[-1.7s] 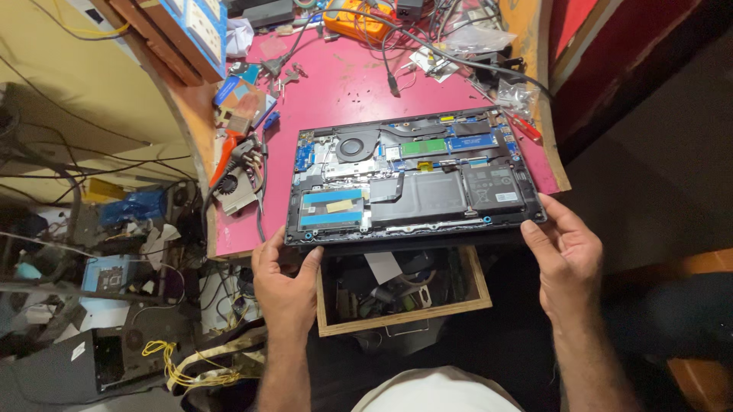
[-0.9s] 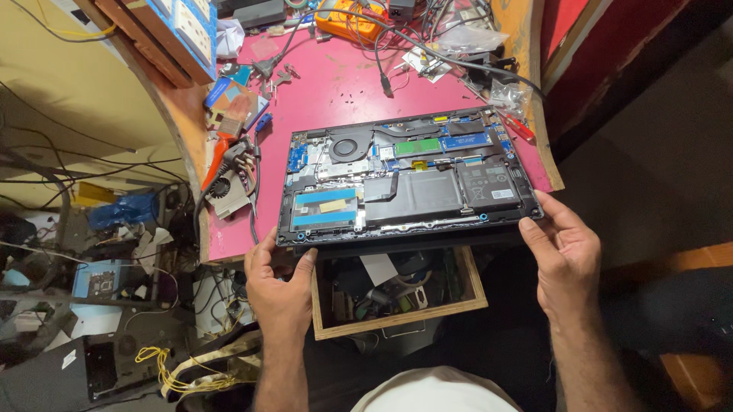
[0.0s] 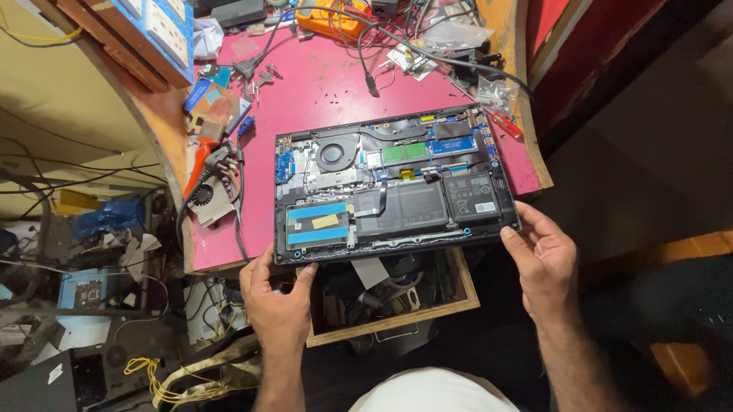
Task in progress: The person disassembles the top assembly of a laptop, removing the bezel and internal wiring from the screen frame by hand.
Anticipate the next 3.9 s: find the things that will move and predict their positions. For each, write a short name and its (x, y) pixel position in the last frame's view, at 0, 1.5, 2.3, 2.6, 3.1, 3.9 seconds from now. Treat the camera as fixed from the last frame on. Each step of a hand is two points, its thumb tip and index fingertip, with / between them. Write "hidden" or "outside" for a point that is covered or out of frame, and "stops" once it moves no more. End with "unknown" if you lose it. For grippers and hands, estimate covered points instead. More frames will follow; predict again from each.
black laptop: (392, 188) (396, 166) (382, 135) (386, 132) (403, 145) (369, 176)
left hand: (313, 267)/(274, 244) (388, 160)/(381, 157) (362, 49)/(350, 18) (363, 46)/(352, 16) (256, 125)/(257, 125) (410, 281)/(387, 258)
right hand: (505, 233)/(509, 204) (462, 214)/(479, 202) (442, 225)/(436, 227) (442, 225)/(437, 212) (560, 35)/(543, 31) (278, 38)/(262, 22)

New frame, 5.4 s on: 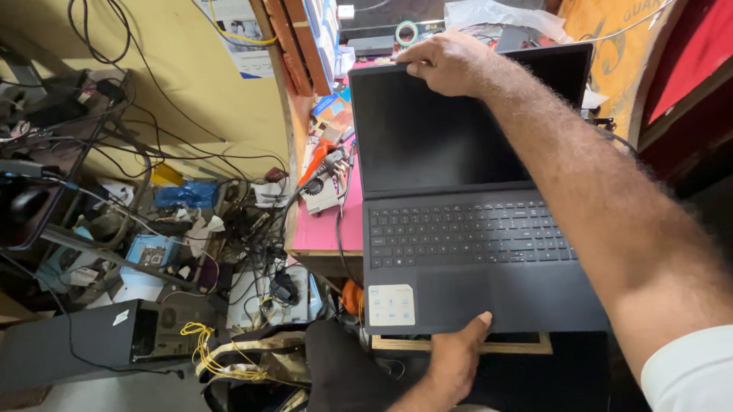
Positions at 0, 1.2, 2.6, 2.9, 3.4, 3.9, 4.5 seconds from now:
black laptop: (472, 192) (460, 200) (500, 191) (507, 166) (502, 147) (530, 152) (513, 175)
left hand: (486, 318)/(475, 297) (453, 92)/(462, 53) (508, 66)/(513, 50) (528, 47)/(517, 35) (562, 42)/(562, 23) (624, 52)/(653, 23) (643, 90)/(632, 93)
right hand: (410, 72)/(399, 60) (509, 73)/(520, 66) (623, 141)/(633, 134) (635, 101)/(639, 102) (607, 101)/(612, 101) (612, 106)/(622, 108) (609, 105)/(621, 102)

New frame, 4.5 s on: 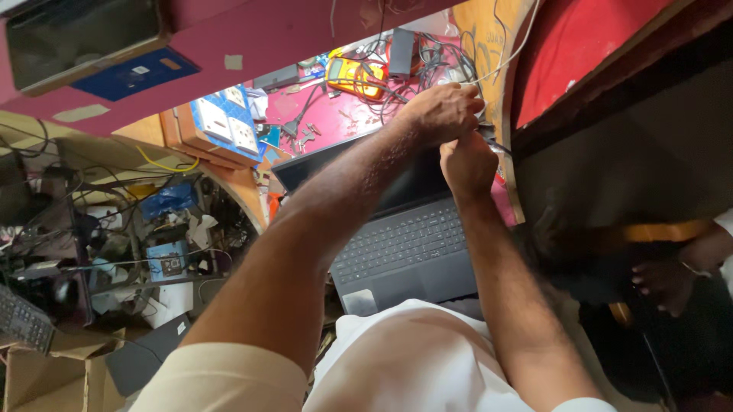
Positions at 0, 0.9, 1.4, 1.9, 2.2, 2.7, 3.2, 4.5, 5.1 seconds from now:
black laptop: (395, 214) (392, 218) (391, 218) (390, 218) (390, 217) (392, 218) (390, 221) (374, 226) (374, 224)
left hand: (465, 129)/(461, 129) (469, 123)/(467, 120) (467, 135)/(462, 127) (445, 130)/(455, 119) (440, 133)/(449, 121) (449, 129)/(448, 117) (451, 136)/(448, 119) (364, 149)/(362, 152) (389, 137)/(387, 131)
right hand: (450, 137)/(457, 132) (452, 135)/(459, 141) (457, 138)/(460, 141) (458, 141)/(463, 147) (453, 144)/(463, 148) (454, 142)/(463, 149) (459, 149)/(465, 152) (421, 134)/(427, 135) (419, 132)/(422, 127)

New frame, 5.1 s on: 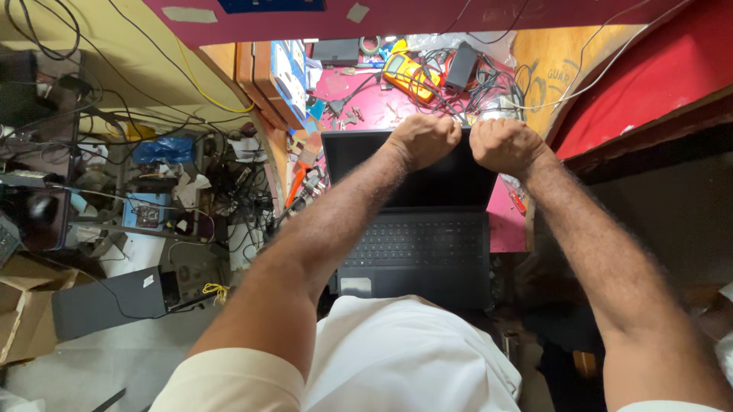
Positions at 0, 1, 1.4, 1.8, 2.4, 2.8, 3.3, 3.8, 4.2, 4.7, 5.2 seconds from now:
left hand: (449, 134)/(448, 128) (459, 139)/(452, 141) (459, 140)/(451, 140) (457, 142)/(457, 138) (471, 138)/(463, 137) (472, 138)/(463, 136) (470, 141)/(462, 139) stops
right hand: (485, 134)/(490, 130) (477, 138)/(478, 135) (483, 139)/(488, 142) (483, 140)/(493, 145) (487, 140)/(498, 146) (487, 139)/(496, 143) (487, 156)/(490, 150) (480, 123)/(486, 139) (482, 129)/(485, 139) stops

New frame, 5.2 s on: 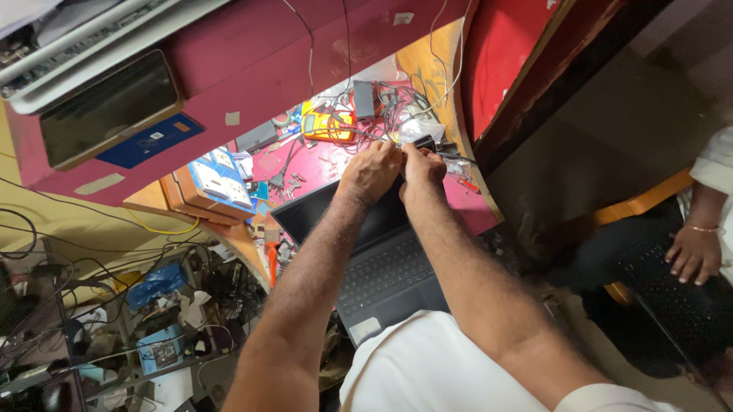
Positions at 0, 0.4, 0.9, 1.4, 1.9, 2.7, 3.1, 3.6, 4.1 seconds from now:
right hand: (405, 145)/(414, 148) (405, 144)/(415, 147) (450, 167)/(457, 159) (430, 162)/(437, 156) (430, 160)/(436, 154) (434, 170)/(438, 166) (432, 170)/(439, 167) (431, 187)/(440, 171) (440, 187)/(444, 185)

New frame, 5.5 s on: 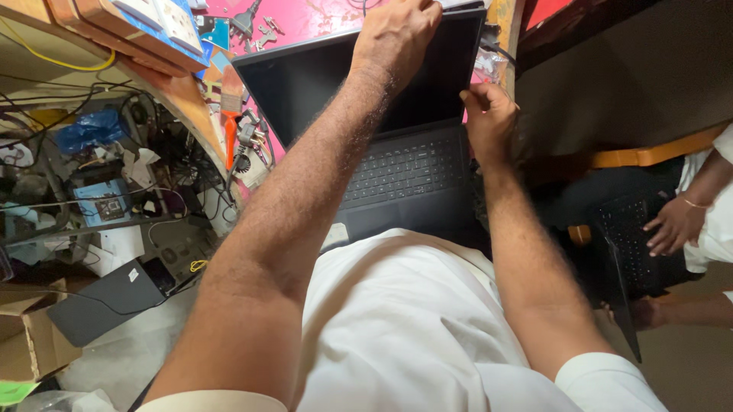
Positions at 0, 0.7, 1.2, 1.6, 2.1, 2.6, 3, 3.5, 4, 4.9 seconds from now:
black laptop: (383, 138) (382, 140) (383, 140) (381, 138) (380, 138) (380, 137) (376, 136) (380, 136) (379, 133) (361, 140)
left hand: (418, 28)/(424, 20) (413, 27)/(420, 19) (416, 26)/(423, 16) (415, 26)/(421, 12) (419, 27)/(422, 16) (418, 26)/(420, 12) (419, 24)/(422, 11) (418, 25)/(422, 11) (421, 22)/(423, 9) (378, 35)/(371, 16)
right hand: (462, 93)/(469, 89) (466, 85)/(474, 83) (465, 91)/(474, 88) (463, 93)/(476, 83) (462, 95)/(474, 82) (463, 99)/(472, 84) (457, 102)/(473, 85) (463, 105)/(471, 89) (466, 61)/(487, 38) (410, 24)/(421, 13)

